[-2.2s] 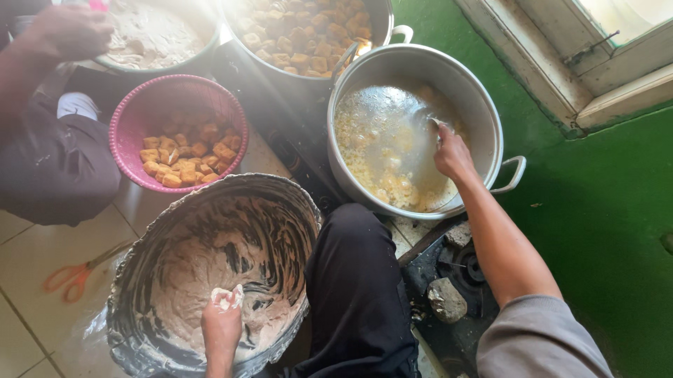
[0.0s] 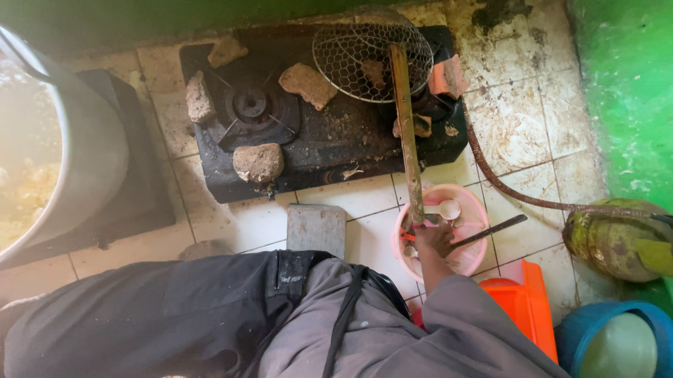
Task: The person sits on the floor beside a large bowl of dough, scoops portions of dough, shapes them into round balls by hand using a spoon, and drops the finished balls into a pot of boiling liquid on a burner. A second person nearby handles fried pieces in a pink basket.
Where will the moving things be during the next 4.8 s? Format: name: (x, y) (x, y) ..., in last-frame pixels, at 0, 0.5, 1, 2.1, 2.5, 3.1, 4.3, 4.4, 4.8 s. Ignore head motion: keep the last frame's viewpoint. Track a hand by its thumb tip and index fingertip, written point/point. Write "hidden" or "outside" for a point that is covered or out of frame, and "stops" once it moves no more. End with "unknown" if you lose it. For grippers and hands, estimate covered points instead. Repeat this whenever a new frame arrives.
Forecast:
small cream plastic spoon: hidden hidden hidden outside (34, 118) outside outside outside outside
pale dough ball: hidden hidden hidden hidden (143, 367) outside outside outside outside
right hand: (409, 209)/(419, 222) (418, 214)/(417, 216) (454, 184)/(458, 195) outside (33, 101)/(31, 96) outside outside outside outside

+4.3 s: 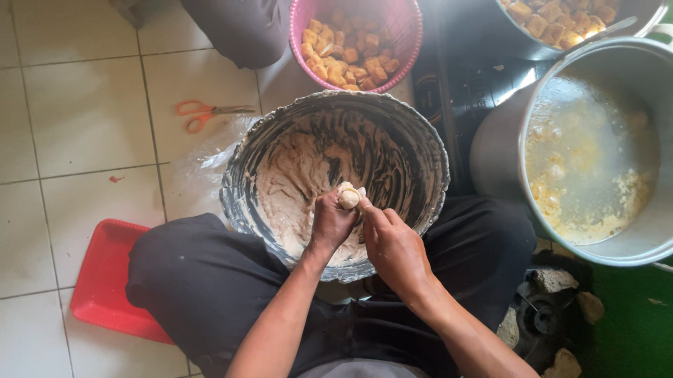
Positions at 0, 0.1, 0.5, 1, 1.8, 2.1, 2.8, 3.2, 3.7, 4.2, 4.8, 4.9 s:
small cream plastic spoon: (355, 200) (359, 207) (544, 149) (572, 116) (554, 121) (385, 192) (391, 219) (602, 148) (625, 129) (374, 189) (380, 219) (457, 188)
pale dough ball: (348, 196) (349, 199) (538, 137) hidden hidden hidden hidden hidden hidden hidden hidden hidden
pale dough ball: hidden hidden hidden (336, 220) (351, 194) (358, 197) (380, 207) (600, 135) hidden hidden hidden hidden
pale dough ball: hidden hidden hidden hidden hidden hidden hidden hidden (344, 200) (350, 194) (368, 207) (449, 173)
left hand: (360, 200)/(357, 197) (361, 201)/(357, 202) (336, 192)/(335, 192) (348, 222)/(338, 214) (365, 193)/(361, 191) (379, 198)/(370, 196) (384, 204)/(378, 198) (344, 220)/(337, 219) (353, 200)/(354, 196) (369, 196)/(362, 192) (364, 204)/(369, 196) (348, 200)/(347, 197)
right hand: (365, 222)/(361, 202) (366, 226)/(361, 205) (555, 166)/(546, 152) (571, 131)/(580, 113) (544, 152)/(557, 137) (396, 219)/(394, 192) (405, 233)/(390, 215) (599, 153)/(604, 143) (612, 147)/(626, 128) (386, 214)/(385, 189) (398, 228)/(385, 210) (475, 205)/(461, 191)

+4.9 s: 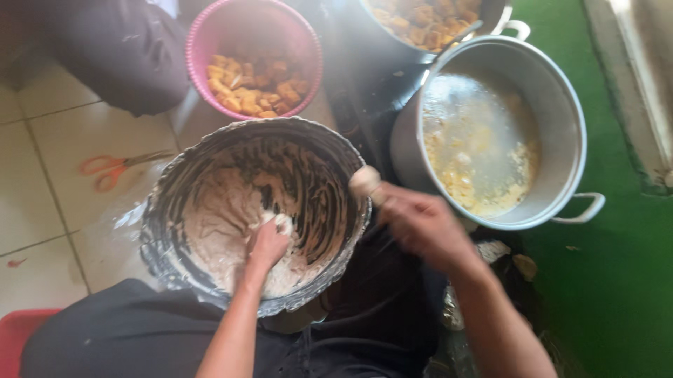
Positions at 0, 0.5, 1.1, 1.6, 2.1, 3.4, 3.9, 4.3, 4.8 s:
small cream plastic spoon: (374, 193) (489, 131) (487, 131) (487, 132) (489, 107) (481, 139) (496, 121) (312, 211) (316, 228)
pale dough ball: (364, 181) (482, 125) hidden hidden hidden hidden hidden hidden hidden
pale dough ball: hidden hidden (271, 223) (271, 225) (278, 223) (475, 126) hidden hidden hidden
pale dough ball: hidden hidden hidden hidden hidden hidden (273, 226) (291, 222) (306, 224)
left hand: (285, 225)/(285, 222) (297, 260)/(290, 259) (279, 219)/(280, 219) (276, 221)/(280, 215) (290, 220)/(288, 217) (265, 254)/(260, 252) (275, 229)/(278, 221) (309, 220)/(301, 220) (322, 224)/(317, 222)
right hand: (393, 206)/(380, 195) (487, 139)/(493, 123) (488, 137)/(493, 122) (474, 145)/(492, 125) (491, 122)/(497, 109) (485, 146)/(482, 137) (495, 135)/(499, 117) (331, 236)/(324, 208) (323, 247)/(316, 226)

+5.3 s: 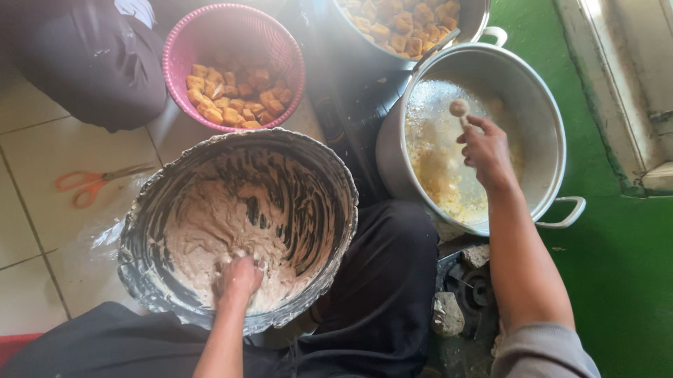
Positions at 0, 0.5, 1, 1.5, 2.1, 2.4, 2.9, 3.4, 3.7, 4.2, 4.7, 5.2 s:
small cream plastic spoon: (463, 119) (476, 107) (377, 144) (292, 231) (442, 129) (468, 110) (468, 109) (421, 115) (287, 227) (322, 235) (468, 122) (463, 119)
pale dough ball: hidden (259, 250) (269, 231) (284, 235) (432, 115) (462, 102) hidden hidden hidden hidden hidden hidden
pale dough ball: hidden hidden hidden hidden hidden hidden (249, 241) (260, 235) (278, 237) (307, 226) (458, 115) hidden
left hand: (264, 260)/(253, 261) (264, 250)/(263, 245) (285, 227)/(281, 227) (305, 232)/(297, 226) (245, 252)/(234, 255) (259, 279)/(249, 275) (262, 239)/(256, 240) (277, 235)/(270, 233) (297, 233)/(289, 230) (279, 229)/(274, 225) (258, 262)/(256, 255) (252, 233)/(248, 232)
right hand: (465, 126)/(464, 115) (473, 122)/(477, 107) (394, 173)/(391, 163) (313, 258)/(301, 229) (445, 140)/(442, 125) (467, 114)/(470, 101) (469, 121)/(470, 105) (429, 140)/(427, 122) (311, 251)/(299, 224) (340, 242)/(324, 229) (467, 127)/(471, 111) (468, 133)/(470, 117)

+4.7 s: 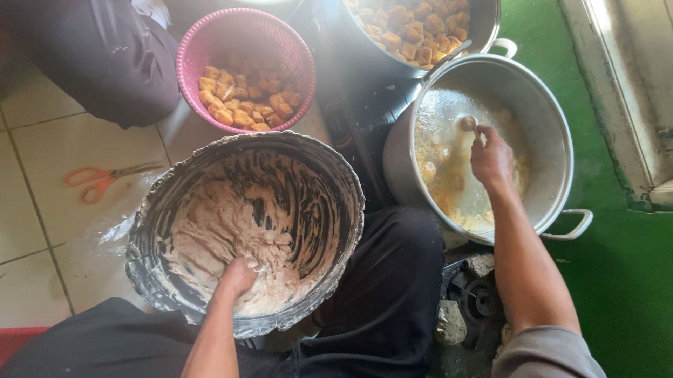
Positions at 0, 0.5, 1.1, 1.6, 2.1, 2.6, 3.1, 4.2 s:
small cream plastic spoon: (476, 131) (471, 128) (296, 224) (319, 245) (479, 126) (473, 122) (505, 129) (323, 245)
pale dough ball: hidden (243, 235) (285, 233) (304, 235) (471, 120) hidden hidden hidden
pale dough ball: hidden hidden hidden hidden hidden (271, 259) (268, 241) (307, 235)
left hand: (262, 263)/(260, 256) (258, 234)/(253, 233) (303, 230)/(294, 227) (303, 230)/(301, 228) (278, 268)/(273, 265) (280, 257)/(274, 256) (276, 242)/(276, 241) (314, 228)/(306, 224)
right hand: (475, 136)/(480, 120) (476, 142)/(479, 126) (317, 248)/(308, 220) (338, 252)/(323, 237) (478, 131)/(484, 116) (474, 130)/(479, 116) (501, 141)/(511, 129) (337, 254)/(324, 235)

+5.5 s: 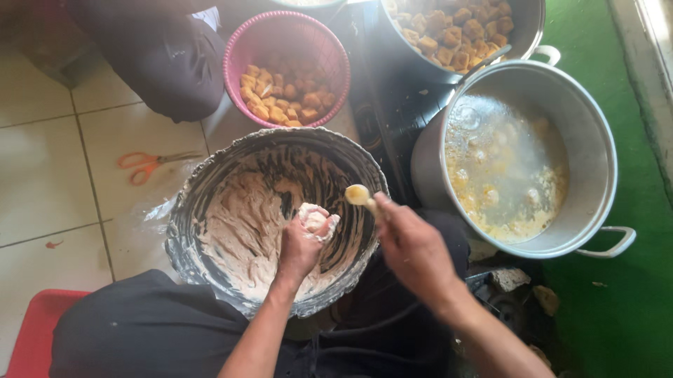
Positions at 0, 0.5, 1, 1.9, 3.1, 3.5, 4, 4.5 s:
small cream plastic spoon: (362, 196) (332, 213) (375, 221) (524, 114) (514, 146) (527, 138) (387, 183) (340, 224)
pale dough ball: (314, 220) (321, 223) (361, 211) hidden hidden hidden hidden hidden
pale dough ball: hidden hidden hidden (297, 222) (508, 133) hidden hidden hidden
pale dough ball: hidden hidden hidden hidden hidden (285, 260) (312, 215) (331, 222)
left hand: (332, 220)/(325, 220) (341, 222)/(334, 216) (319, 218)/(311, 217) (311, 226)/(303, 223) (265, 252)/(260, 248) (294, 255)/(292, 252) (326, 215)/(324, 210) (347, 222)/(339, 218)
right hand: (378, 220)/(378, 192) (353, 241)/(345, 211) (391, 231)/(376, 216) (522, 137)/(527, 126) (516, 153)/(516, 143) (524, 151)/(533, 135) (401, 209)/(406, 183) (350, 247)/(346, 225)

